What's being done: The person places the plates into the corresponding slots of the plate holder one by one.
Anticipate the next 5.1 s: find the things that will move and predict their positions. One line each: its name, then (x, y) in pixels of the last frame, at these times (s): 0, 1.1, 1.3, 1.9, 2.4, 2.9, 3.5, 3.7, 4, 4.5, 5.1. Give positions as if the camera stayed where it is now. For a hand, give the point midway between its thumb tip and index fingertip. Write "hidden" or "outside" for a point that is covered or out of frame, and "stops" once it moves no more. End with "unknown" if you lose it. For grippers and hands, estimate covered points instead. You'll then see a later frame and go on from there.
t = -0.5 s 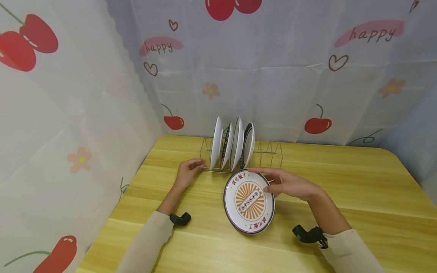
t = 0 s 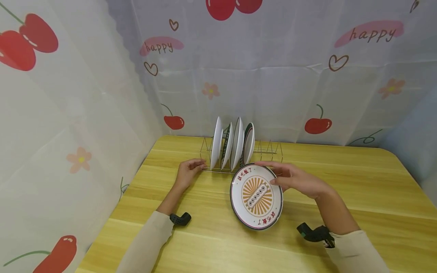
white plate with orange sunburst pattern: (257, 196) (280, 173) (281, 166) (276, 143) (266, 141) (259, 145) (259, 146) (259, 146) (259, 146) (259, 146) (267, 145)
left hand: (207, 164) (207, 164) (207, 164) (207, 164) (207, 164) (207, 164) (207, 164) (207, 164) (207, 163) (207, 162) (216, 173)
right hand: (265, 173) (298, 151) (299, 146) (291, 126) (274, 126) (264, 131) (277, 130) (287, 135) (285, 149) (281, 156) (288, 149)

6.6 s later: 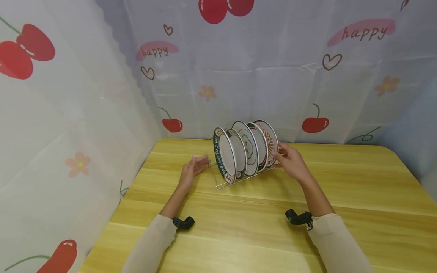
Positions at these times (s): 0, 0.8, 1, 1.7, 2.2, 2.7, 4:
left hand: (203, 157) (209, 166) (203, 159) (211, 131) (219, 131) (218, 138) unknown
right hand: (274, 146) (279, 146) (288, 140) (279, 155) (274, 155) (279, 150) unknown

